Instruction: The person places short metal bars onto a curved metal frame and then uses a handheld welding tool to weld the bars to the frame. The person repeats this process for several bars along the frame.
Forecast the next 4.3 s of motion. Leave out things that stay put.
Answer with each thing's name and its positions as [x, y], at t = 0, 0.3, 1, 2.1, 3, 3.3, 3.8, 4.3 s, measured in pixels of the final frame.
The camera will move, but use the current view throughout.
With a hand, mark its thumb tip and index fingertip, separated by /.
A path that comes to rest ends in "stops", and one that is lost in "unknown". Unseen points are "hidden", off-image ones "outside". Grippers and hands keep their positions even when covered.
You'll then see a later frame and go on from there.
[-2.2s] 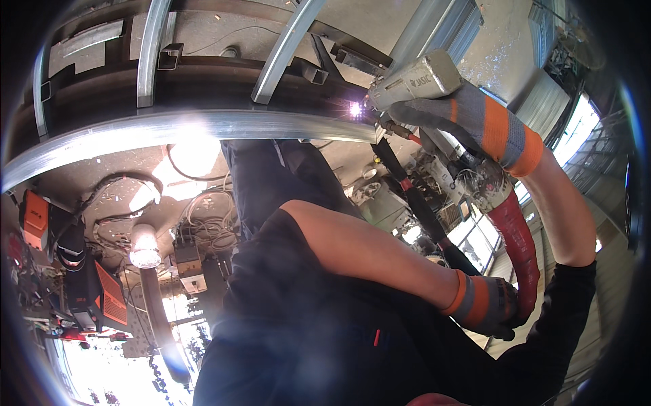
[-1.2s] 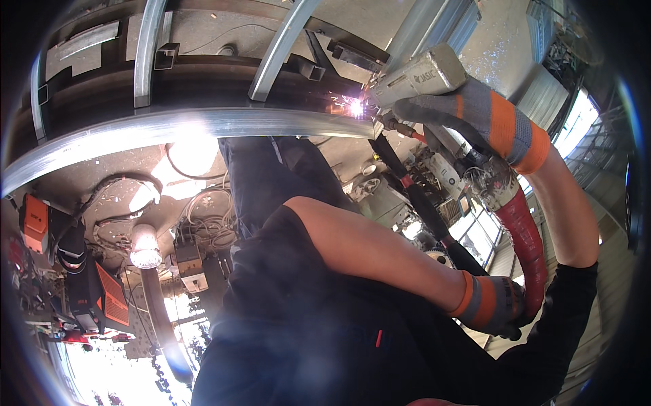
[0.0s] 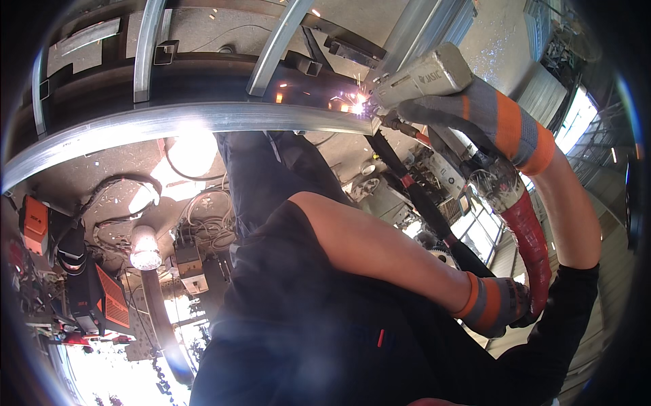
grey handheld laser welding gun: [425, 76] [427, 77] [434, 82] [446, 93] [457, 167] [433, 176] stops
red and black wrapped welding cable: [531, 239] [531, 240] [531, 243] [530, 251] [427, 236] [406, 227] [418, 239] [417, 238]
left hand: [497, 324]/[497, 315] [498, 325]/[496, 316] [498, 327]/[500, 317] [491, 326]/[493, 320] [418, 266]/[410, 254] [400, 251]/[398, 245] [405, 260]/[402, 257] [401, 262]/[396, 257]
right hand: [418, 107]/[396, 106] [421, 112]/[399, 106] [425, 116]/[403, 108] [436, 126]/[423, 119] [444, 190]/[438, 179] [420, 202]/[419, 183] [426, 207]/[421, 181] [420, 208]/[421, 185]

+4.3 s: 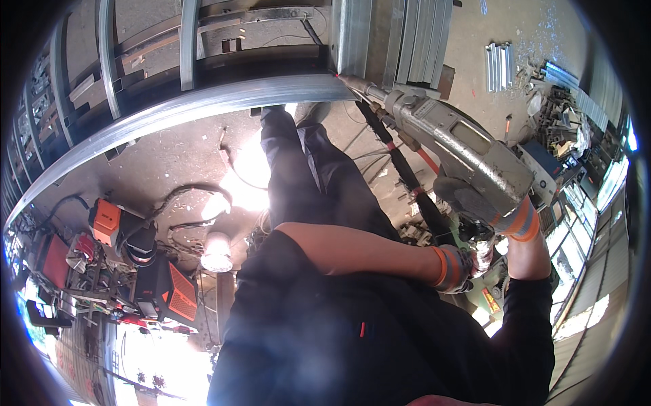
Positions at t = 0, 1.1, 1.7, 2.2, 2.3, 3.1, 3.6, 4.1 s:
grey handheld laser welding gun: [460, 140] [463, 142] [459, 135] [430, 132] [433, 133] [454, 149] [456, 168] [446, 173]
red and black wrapped welding cable: [482, 254] [479, 252] [485, 253] [451, 219] [450, 217] [473, 236] [467, 237] [457, 231]
left hand: [457, 286]/[455, 279] [460, 284]/[450, 276] [453, 285]/[451, 280] [440, 243]/[444, 239] [441, 248]/[446, 245] [458, 273]/[453, 263] [455, 262]/[452, 254] [448, 249]/[448, 242]
right hand: [441, 198]/[436, 159] [457, 198]/[444, 159] [455, 192]/[442, 158] [418, 177]/[408, 115] [419, 179]/[411, 113] [439, 187]/[433, 166] [435, 203]/[431, 173] [430, 207]/[428, 174]

